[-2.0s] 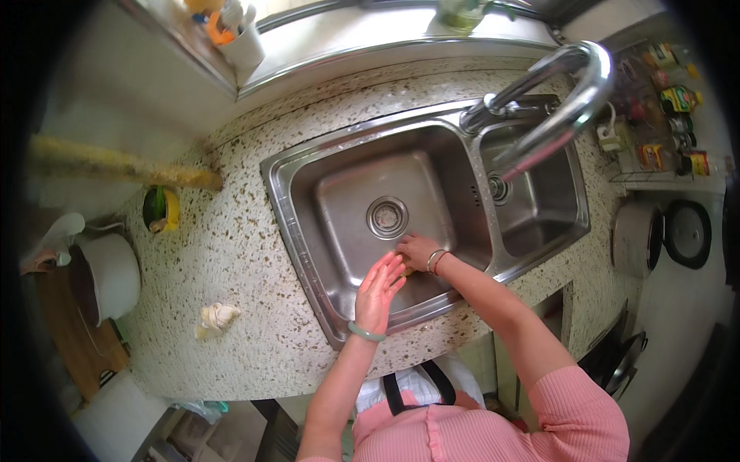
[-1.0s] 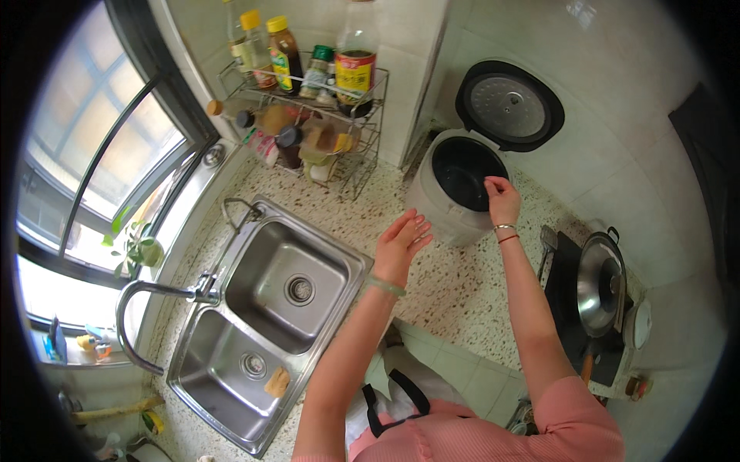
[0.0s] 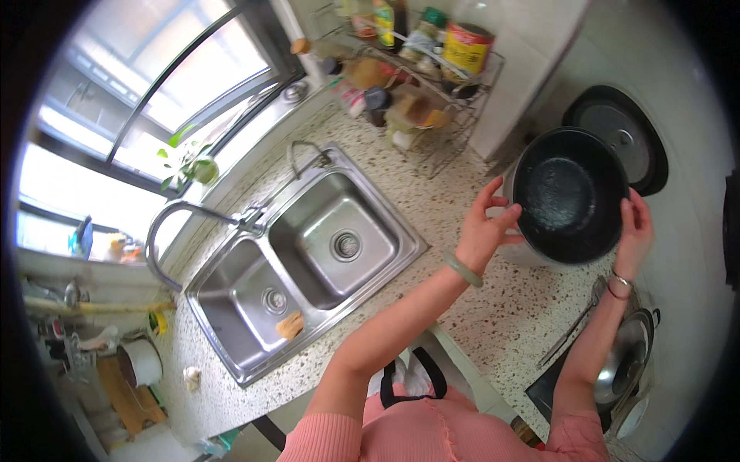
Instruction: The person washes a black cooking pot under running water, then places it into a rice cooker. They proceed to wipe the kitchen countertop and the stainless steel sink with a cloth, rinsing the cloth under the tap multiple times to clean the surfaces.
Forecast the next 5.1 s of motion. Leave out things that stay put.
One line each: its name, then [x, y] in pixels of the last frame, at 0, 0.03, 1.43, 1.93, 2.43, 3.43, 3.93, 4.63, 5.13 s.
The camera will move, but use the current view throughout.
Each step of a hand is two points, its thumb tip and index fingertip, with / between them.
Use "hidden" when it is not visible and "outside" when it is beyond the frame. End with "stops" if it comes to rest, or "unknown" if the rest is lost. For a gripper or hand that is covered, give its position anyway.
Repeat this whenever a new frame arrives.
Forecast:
black inner cooking pot: [569, 196] [565, 198] [237, 296] [240, 290] [237, 294] [243, 305] [246, 308] stops
tan loofah sponge: [290, 326] [290, 326] [290, 326] hidden hidden [239, 331] [235, 298] [229, 301] [239, 312]
left hand: [514, 209]/[495, 182] [507, 215]/[486, 184] [224, 331]/[211, 312] [224, 325]/[214, 306] [223, 324]/[211, 305] [223, 333]/[209, 312] [227, 337]/[215, 314] [228, 342]/[217, 318] [223, 338]/[212, 314]
right hand: [623, 200]/[627, 189] [624, 201]/[627, 188] [268, 194]/[274, 191] [283, 314]/[275, 305] [300, 322]/[299, 311] [244, 334]/[240, 330] [233, 295]/[237, 292] [225, 294]/[231, 286] [239, 317]/[236, 314]

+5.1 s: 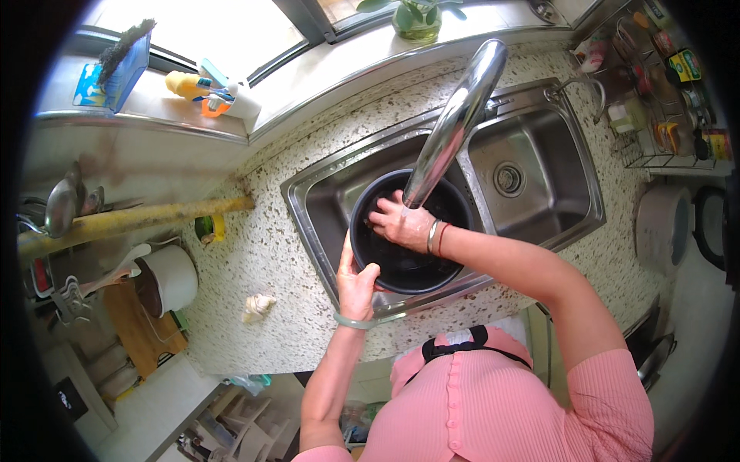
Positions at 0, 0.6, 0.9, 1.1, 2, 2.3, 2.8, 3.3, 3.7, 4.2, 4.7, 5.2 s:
black inner cooking pot: [412, 231] [397, 231] [388, 227] [391, 230] [354, 241] [339, 240] [296, 191] [402, 218] [388, 221] [394, 226] stops
tan loofah sponge: [380, 225] [384, 242] [359, 231] [369, 218] [382, 234] [394, 240] [424, 220] [368, 202] [390, 223] [386, 251] [352, 231] [367, 201]
left hand: [377, 268]/[355, 226] [369, 266]/[346, 228] [365, 268]/[338, 230] [367, 271]/[340, 234] [336, 274]/[336, 235] [325, 275]/[337, 250] [287, 236]/[298, 214] [362, 242]/[345, 205] [356, 252]/[336, 213] [358, 256]/[336, 219] [362, 255]/[337, 221] [365, 266]/[337, 229]
right hand: [388, 235]/[381, 228] [398, 249]/[387, 231] [376, 236]/[369, 222] [372, 211]/[377, 199] [389, 244]/[378, 230] [401, 249]/[390, 233] [430, 229]/[428, 211] [375, 206]/[376, 197] [397, 226]/[394, 219] [396, 245]/[390, 241] [353, 237]/[354, 224] [376, 189]/[378, 189]

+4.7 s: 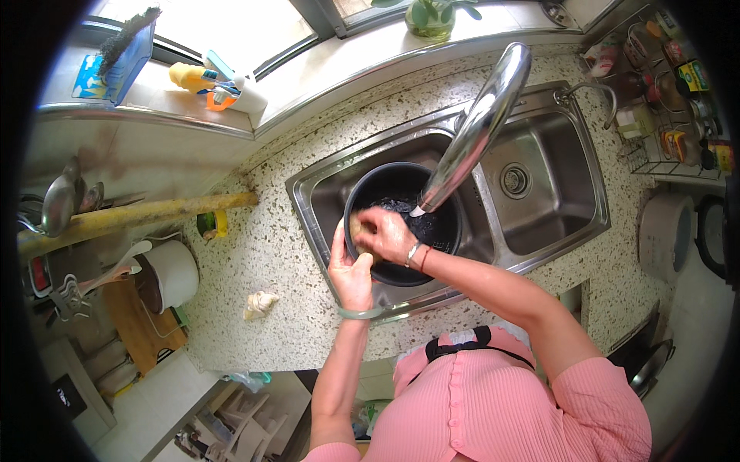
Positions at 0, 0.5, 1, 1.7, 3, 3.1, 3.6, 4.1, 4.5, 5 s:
black inner cooking pot: [402, 223] [400, 227] [402, 228] [396, 230] [330, 253] [322, 253] [267, 218] [400, 221] stops
tan loofah sponge: [360, 230] [374, 199] [373, 256] [379, 251] [414, 248] [421, 246] [440, 231] [423, 208] [380, 251] [385, 213]
left hand: [369, 254]/[343, 220] [372, 265]/[344, 228] [367, 263]/[341, 226] [362, 263]/[338, 225] [314, 289]/[323, 266] [311, 291]/[320, 271] [264, 271]/[270, 257] [358, 237]/[348, 201] [358, 235]/[351, 199] [359, 242]/[345, 207]
right hand: [359, 236]/[361, 222] [384, 188]/[385, 187] [384, 260]/[375, 252] [395, 251]/[385, 248] [415, 240]/[410, 242] [420, 240]/[418, 241] [440, 224]/[440, 222] [429, 211]/[424, 200] [398, 259]/[383, 254] [396, 213]/[395, 199]

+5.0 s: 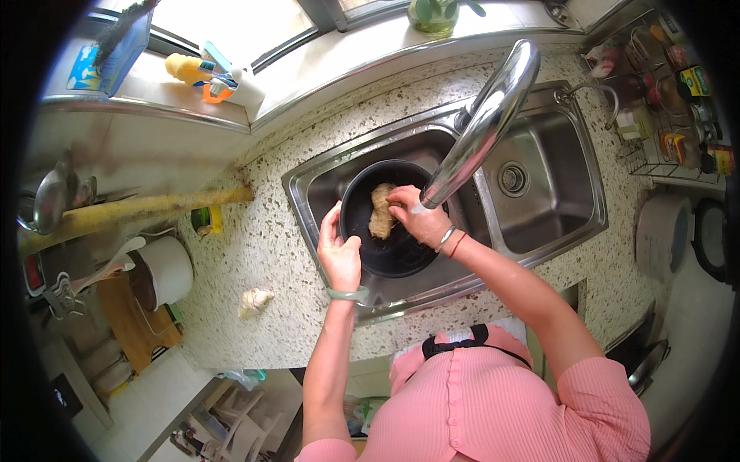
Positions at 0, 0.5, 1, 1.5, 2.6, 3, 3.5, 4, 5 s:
tan loofah sponge: [382, 210] [396, 206] [396, 206] [381, 203] [365, 208] [405, 234] [366, 217] [364, 210] [380, 205]
left hand: [355, 240]/[341, 204] [366, 233]/[352, 200] [366, 248]/[347, 219] [383, 257]/[360, 224] [380, 259]/[356, 224] [376, 263]/[352, 229] [374, 264]/[349, 230] [378, 267]/[359, 236] [370, 272]/[343, 236]
right hand: [392, 210]/[392, 197] [391, 278]/[389, 255] [397, 275]/[382, 257] [379, 207]/[391, 186] [366, 219]/[366, 214] [416, 238]/[411, 231] [385, 231]/[374, 212] [374, 194]/[370, 192] [388, 212]/[388, 206]

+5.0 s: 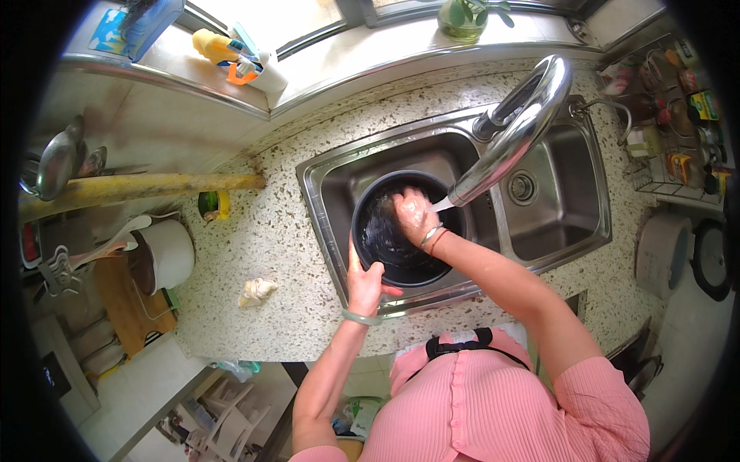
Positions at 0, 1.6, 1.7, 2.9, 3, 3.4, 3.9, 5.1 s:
black inner cooking pot: [407, 228] [345, 245] [345, 245] [293, 241] [297, 240] [322, 271] [356, 272] [297, 267]
tan loofah sponge: [394, 202] [425, 216] [426, 217] hidden hidden [456, 232] [463, 237] [463, 237]
left hand: [380, 267]/[355, 230] [322, 297]/[314, 263] [322, 298]/[316, 266] [283, 304]/[235, 297] [286, 300]/[244, 281] [316, 320]/[294, 292] [355, 320]/[341, 300] [315, 318]/[300, 301]
right hand: [400, 209]/[401, 203] [415, 195]/[404, 194] [413, 195]/[403, 195] [448, 209]/[452, 228] [453, 208]/[454, 227] [452, 235]/[453, 215] [539, 129]/[544, 119] [342, 264]/[342, 254]

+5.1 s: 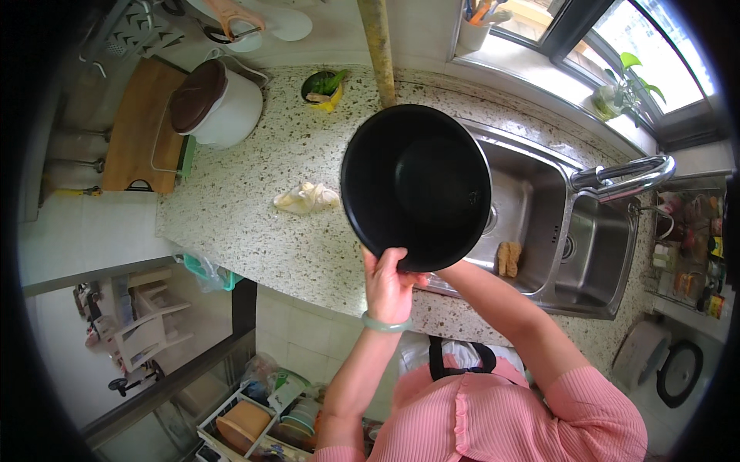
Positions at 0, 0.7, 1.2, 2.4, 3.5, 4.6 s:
black inner cooking pot: [415, 188] [397, 195] [500, 232] [649, 335] [650, 360] [647, 356]
pale yellow cloth: [306, 200] [500, 212] [614, 266] [618, 379] [643, 403] [618, 401]
left hand: [403, 248]/[387, 225] [389, 251]/[389, 251] [483, 289]/[476, 276] [637, 336]/[649, 307] [658, 336]/[666, 329] [616, 378]/[618, 374]
right hand: [401, 224]/[403, 217] [491, 213]/[487, 205] [550, 290]/[576, 285] [606, 354]/[605, 343] [632, 386]/[628, 382] [601, 400]/[600, 397]

